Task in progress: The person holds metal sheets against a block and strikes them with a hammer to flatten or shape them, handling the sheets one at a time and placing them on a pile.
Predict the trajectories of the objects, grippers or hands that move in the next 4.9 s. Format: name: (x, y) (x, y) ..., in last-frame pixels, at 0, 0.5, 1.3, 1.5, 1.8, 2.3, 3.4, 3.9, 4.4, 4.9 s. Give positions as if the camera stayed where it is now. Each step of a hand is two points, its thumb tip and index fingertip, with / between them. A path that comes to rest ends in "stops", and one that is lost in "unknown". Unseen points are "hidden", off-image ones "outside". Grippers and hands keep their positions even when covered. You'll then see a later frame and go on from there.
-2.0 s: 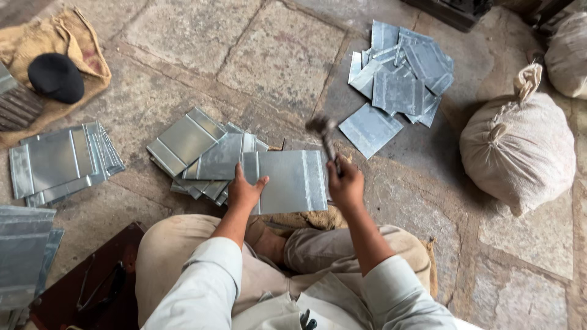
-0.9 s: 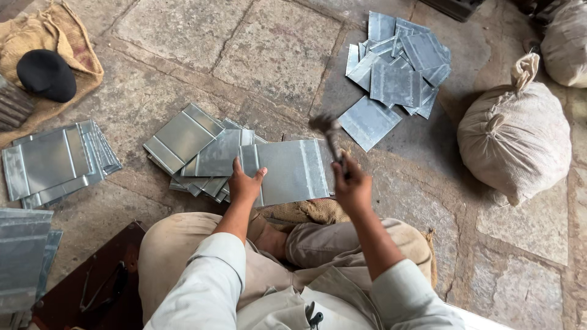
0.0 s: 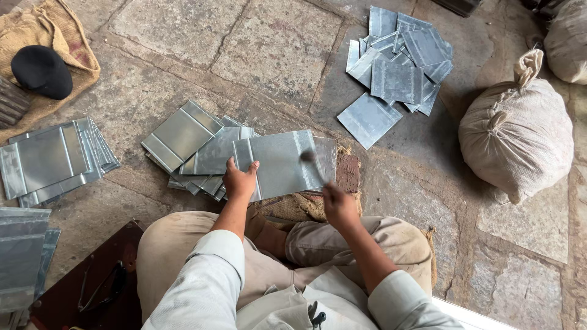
ridged galvanized metal sheet: (277, 165) (270, 160) (262, 164) (255, 165) (254, 172) (266, 179) (260, 169) (261, 161) (248, 163) (291, 163)
dark metal hammer: (319, 172) (318, 183) (354, 188) (355, 190) (359, 196) (357, 194) (358, 183) (359, 177) (349, 185) (349, 188)
left hand: (258, 163)/(232, 158) (250, 159)/(226, 158) (224, 159)/(217, 158) (210, 169)/(208, 166) (210, 177)/(207, 176) (226, 177)/(215, 175) (237, 165)/(228, 163) (235, 156)/(227, 156) (224, 157)/(217, 155) (328, 158)/(323, 143)
right hand: (326, 185)/(327, 179) (326, 197)/(326, 191) (343, 192)/(344, 187) (352, 187)/(348, 186) (359, 189)/(350, 192) (361, 196)/(358, 186) (346, 194)/(348, 185) (342, 183)/(345, 174) (339, 190)/(341, 193) (338, 202)/(340, 200)

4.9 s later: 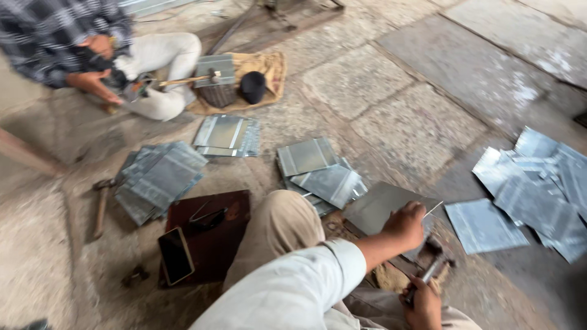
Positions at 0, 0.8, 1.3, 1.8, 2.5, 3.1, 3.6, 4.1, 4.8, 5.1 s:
ridged galvanized metal sheet: (385, 213) (384, 226) (367, 202) (367, 202) (367, 203) (369, 203) (371, 200) (364, 194) stops
dark metal hammer: (429, 270) (422, 275) (434, 256) (398, 255) (398, 259) (399, 259) (400, 254) outside (490, 299) (403, 241)
left hand: (421, 224)/(422, 210) (365, 208)/(351, 192) (344, 205)/(334, 195) (355, 197)/(336, 188) (354, 197)/(334, 189) (357, 196)/(336, 187) (357, 193)/(337, 186) (350, 188)/(333, 184) stops
right hand: (412, 277)/(415, 276) (409, 277)/(411, 281) (409, 273)/(413, 274) (390, 288)/(402, 278) (389, 292)/(401, 285) (389, 291)/(399, 289) (390, 281)/(396, 288) (460, 301)/(445, 279) (441, 285)/(433, 273) (401, 266)/(396, 279)

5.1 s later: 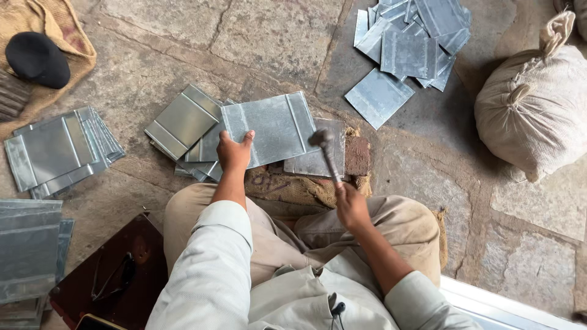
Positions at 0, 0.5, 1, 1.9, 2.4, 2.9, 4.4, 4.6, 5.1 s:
dark metal hammer: (328, 159) (375, 171) (486, 192) (358, 165) (541, 209) (356, 133) (430, 129) (516, 238) (408, 106)
right hand: (337, 185)/(337, 196) (354, 197)/(348, 185) (417, 201)/(392, 180) (340, 183)/(345, 193) (466, 206)/(442, 180) (377, 168)/(357, 180) (401, 178)/(384, 179) (406, 204)/(387, 185) (388, 163)/(376, 170)

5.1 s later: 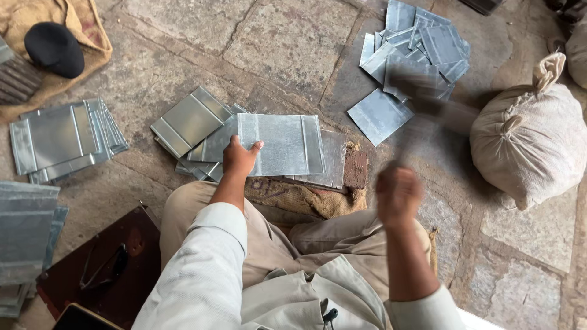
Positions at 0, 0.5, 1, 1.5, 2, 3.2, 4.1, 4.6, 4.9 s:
dark metal hammer: (415, 124) (328, 162) (411, 202) (526, 206) (373, 139) (347, 166) (336, 154) (363, 170) (362, 129)
right hand: (393, 177)/(380, 183) (341, 192)/(339, 206) (378, 206)/(367, 199) (431, 207)/(406, 192) (373, 180)/(362, 190) (348, 198)/(342, 205) (347, 185)/(346, 197) (352, 191)/(345, 198) (367, 172)/(360, 184)

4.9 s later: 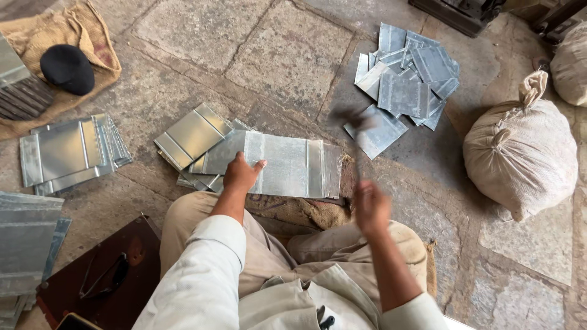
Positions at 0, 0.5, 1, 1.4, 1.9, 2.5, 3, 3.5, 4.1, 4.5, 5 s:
dark metal hammer: (357, 142) (322, 176) (520, 253) (374, 128) (320, 174) (355, 171) (542, 219) (349, 137) (323, 160) (443, 181) (446, 109)
left hand: (266, 161)/(242, 157) (266, 161)/(242, 156) (266, 162)/(242, 158) (265, 162)/(241, 156) (265, 162)/(241, 157) (266, 161)/(242, 156) (267, 163)/(242, 149) (265, 162)/(239, 142) stops
right hand: (363, 184)/(356, 196) (338, 199)/(337, 205) (422, 223)/(405, 201) (371, 174)/(362, 183) (333, 196)/(334, 205) (344, 195)/(344, 197) (445, 209)/(430, 190) (353, 175)/(350, 184) (334, 187)/(338, 197) (380, 189)/(372, 185) (403, 163)/(392, 164)

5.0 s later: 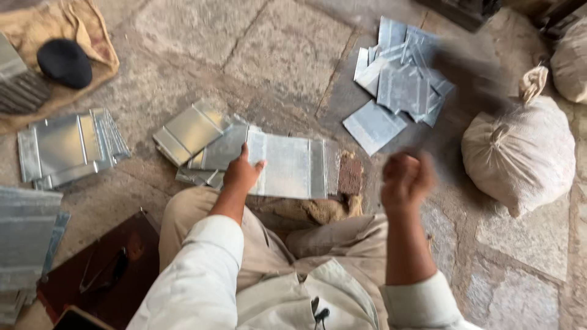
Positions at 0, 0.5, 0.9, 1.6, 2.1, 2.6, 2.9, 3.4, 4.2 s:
dark metal hammer: (445, 110) (337, 151) (444, 191) (413, 172) (409, 106) (338, 140) (449, 156) (359, 118) (328, 156)
right hand: (402, 164)/(391, 165) (342, 180)/(342, 192) (382, 189)/(373, 182) (373, 181)/(363, 184) (388, 162)/(378, 165) (345, 171)/(345, 182) (393, 176)/(379, 172) (360, 165)/(358, 173) (338, 179)/(338, 189)

